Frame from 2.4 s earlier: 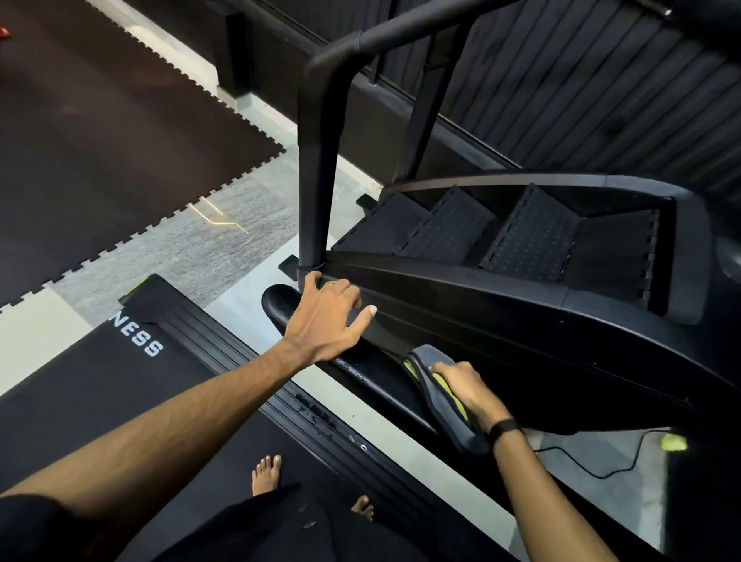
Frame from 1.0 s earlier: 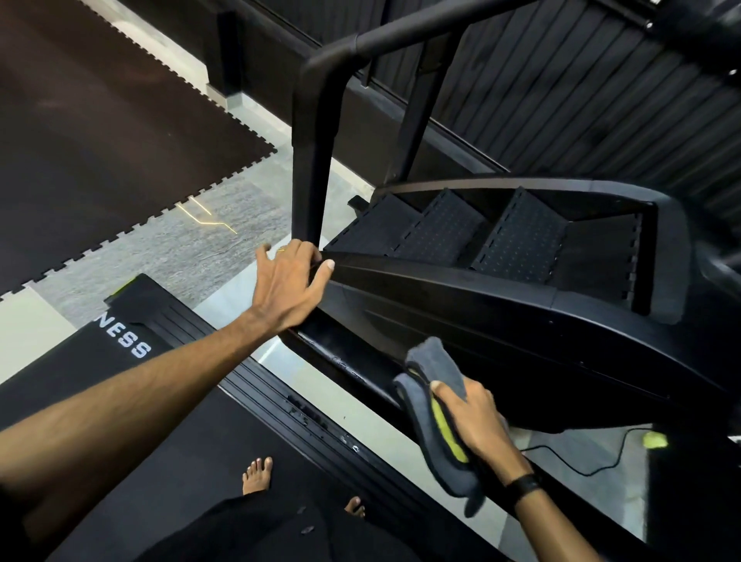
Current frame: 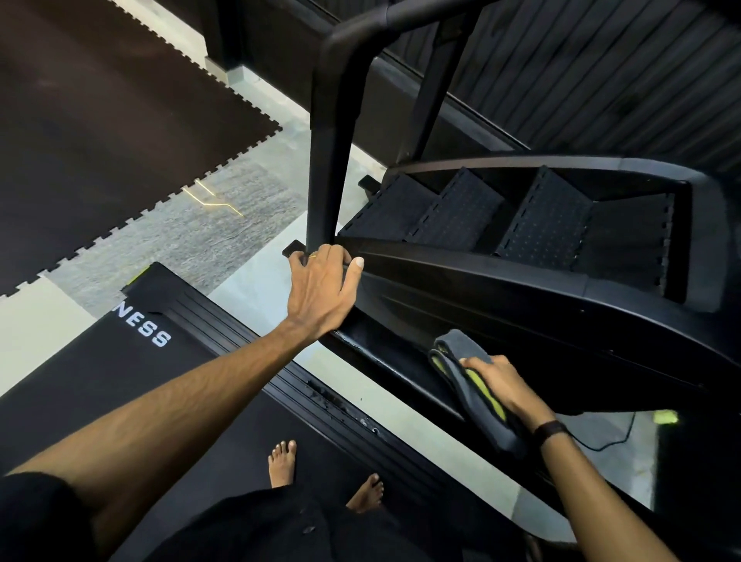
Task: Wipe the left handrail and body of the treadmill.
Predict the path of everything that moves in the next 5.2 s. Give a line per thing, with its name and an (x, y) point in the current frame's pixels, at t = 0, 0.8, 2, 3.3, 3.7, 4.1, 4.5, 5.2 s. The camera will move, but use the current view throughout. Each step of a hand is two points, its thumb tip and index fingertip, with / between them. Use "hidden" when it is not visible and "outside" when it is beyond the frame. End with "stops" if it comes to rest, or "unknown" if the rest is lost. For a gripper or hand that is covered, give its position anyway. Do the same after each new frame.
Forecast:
grey and yellow-green cloth: (475, 388) (464, 396) (374, 330) (354, 323) (390, 334) (339, 323) (356, 305) (363, 308)
left hand: (355, 258)/(346, 270) (357, 257)/(346, 271) (337, 242)/(333, 261) (328, 239)/(332, 254) (298, 242)/(298, 251) (281, 237)/(283, 248) (275, 230)/(278, 241) (293, 240)/(293, 244)
right hand: (456, 358)/(459, 374) (455, 361)/(452, 372) (370, 304)/(373, 315) (339, 279)/(339, 288) (378, 306)/(380, 323) (334, 293)/(343, 293) (346, 291)/(349, 301) (350, 292)/(352, 302)

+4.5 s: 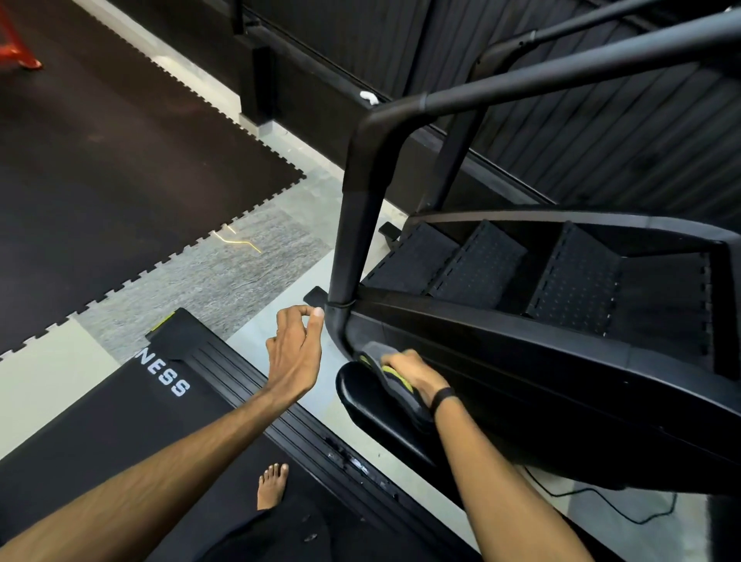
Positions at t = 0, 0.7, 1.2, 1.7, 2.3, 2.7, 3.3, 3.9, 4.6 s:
grey and yellow-green cloth: (391, 380) (399, 385) (435, 419) (383, 410) (388, 384) (424, 427) (380, 413) (383, 396) (374, 405)
left hand: (317, 309)/(317, 318) (333, 317)/(332, 321) (329, 312)/(328, 315) (341, 320)/(342, 322) (328, 325)/(331, 332) (327, 321)/(327, 334) (336, 332)/(329, 349) (341, 330)/(335, 347) (342, 329)/(341, 347)
right hand: (382, 366)/(383, 375) (386, 367)/(388, 377) (425, 393)/(425, 405) (389, 395)/(387, 380) (386, 364)/(387, 373) (421, 400)/(420, 405) (388, 402)/(385, 379) (384, 378)/(383, 381) (373, 383)/(371, 383)

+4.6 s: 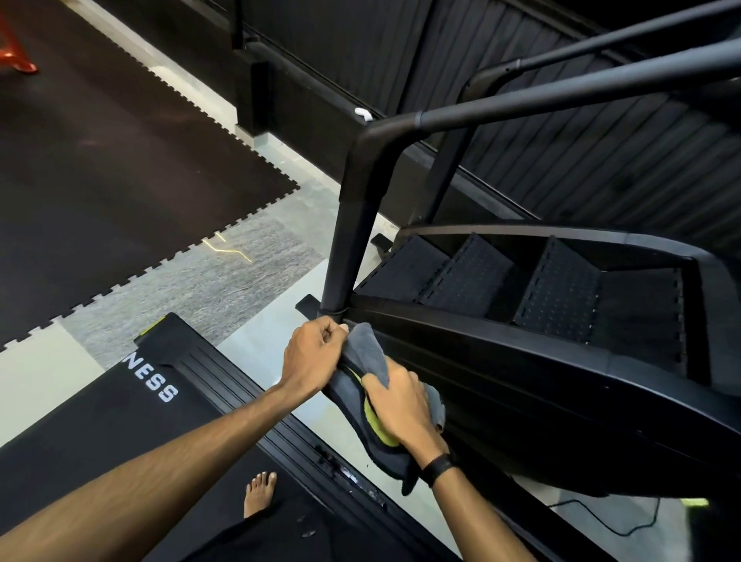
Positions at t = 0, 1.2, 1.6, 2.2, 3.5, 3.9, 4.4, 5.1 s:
grey and yellow-green cloth: (370, 400) (391, 409) (381, 401) (381, 381) (435, 423) (404, 416) (449, 426) (410, 399)
left hand: (341, 328)/(340, 344) (338, 317)/(342, 332) (341, 322)/(343, 336) (347, 324)/(349, 332) (366, 323)/(365, 337) (364, 321)/(363, 335) (367, 325)/(364, 340) (375, 327)/(371, 339)
right hand: (370, 377)/(367, 379) (369, 375)/(385, 378) (355, 366)/(373, 363) (360, 349)/(370, 365) (421, 394)/(425, 414) (383, 376)/(391, 383) (431, 399)/(436, 419) (399, 377)/(406, 394)

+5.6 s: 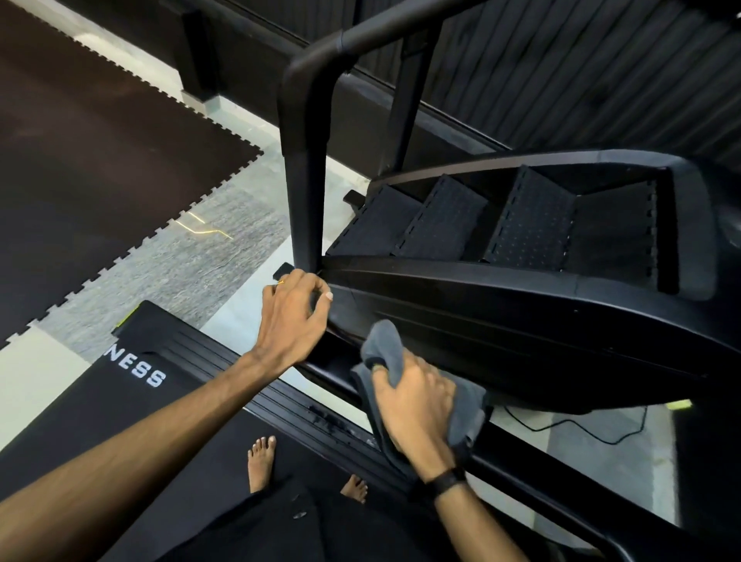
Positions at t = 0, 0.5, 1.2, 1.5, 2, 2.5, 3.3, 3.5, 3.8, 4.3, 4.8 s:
grey and yellow-green cloth: (408, 396) (471, 409) (490, 441) (489, 445) (597, 498) outside (470, 413) (388, 364) (327, 350) (331, 346) (325, 354)
left hand: (326, 290)/(325, 298) (427, 331)/(428, 337) (445, 354)/(446, 361) (475, 379)/(476, 388) (588, 438)/(593, 449) (622, 459)/(633, 475) (379, 334)/(380, 345) (307, 319)/(309, 330) (266, 319)/(268, 328) (275, 293)/(278, 304) (275, 304)/(288, 313)
right hand: (379, 367)/(390, 365) (460, 386)/(462, 399) (464, 400)/(471, 408) (468, 389)/(468, 397) (577, 446)/(578, 458) outside (436, 374)/(450, 378) (356, 331)/(374, 335) (300, 320)/(316, 325) (302, 327)/(322, 329) (287, 331)/(325, 338)

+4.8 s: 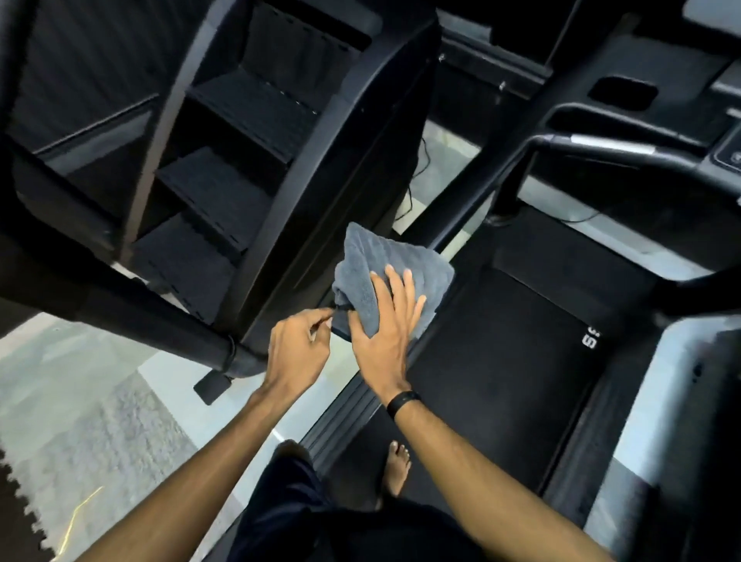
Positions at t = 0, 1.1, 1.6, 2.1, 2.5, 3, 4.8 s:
grey and yellow-green cloth: (388, 276) (367, 323) (379, 307) (391, 297) (398, 311) (395, 308) (465, 232)
left hand: (323, 321)/(334, 312) (378, 250)/(387, 236) (445, 217)/(439, 199) (444, 220)/(440, 202) (445, 221)/(442, 202) (445, 221)/(441, 203) (519, 138)/(523, 143)
right hand: (355, 311)/(373, 274) (406, 295)/(386, 304) (418, 285)/(392, 293) (436, 271)/(411, 279) (416, 294)/(400, 294) (417, 286)/(389, 294) (485, 212)/(450, 231)

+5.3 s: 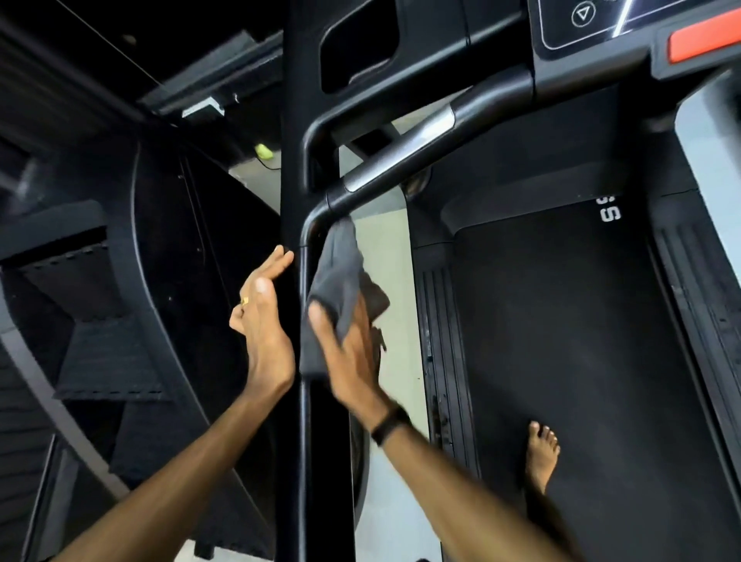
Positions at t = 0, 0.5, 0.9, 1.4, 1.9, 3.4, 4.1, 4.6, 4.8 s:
grey and yellow-green cloth: (336, 295) (338, 293) (341, 245) (343, 251) (339, 276) (350, 365) outside outside outside
left hand: (259, 280)/(295, 254) (259, 276)/(294, 252) (257, 277)/(294, 253) (254, 279)/(291, 252) (255, 276)/(290, 251) (271, 455)/(280, 430) outside/(284, 544) outside/(278, 551) outside/(279, 544)
right hand: (306, 313)/(341, 284) (309, 316)/(346, 277) (326, 233)/(332, 231) (329, 247)/(335, 233) (308, 254)/(343, 246) (326, 391)/(341, 372) outside outside outside

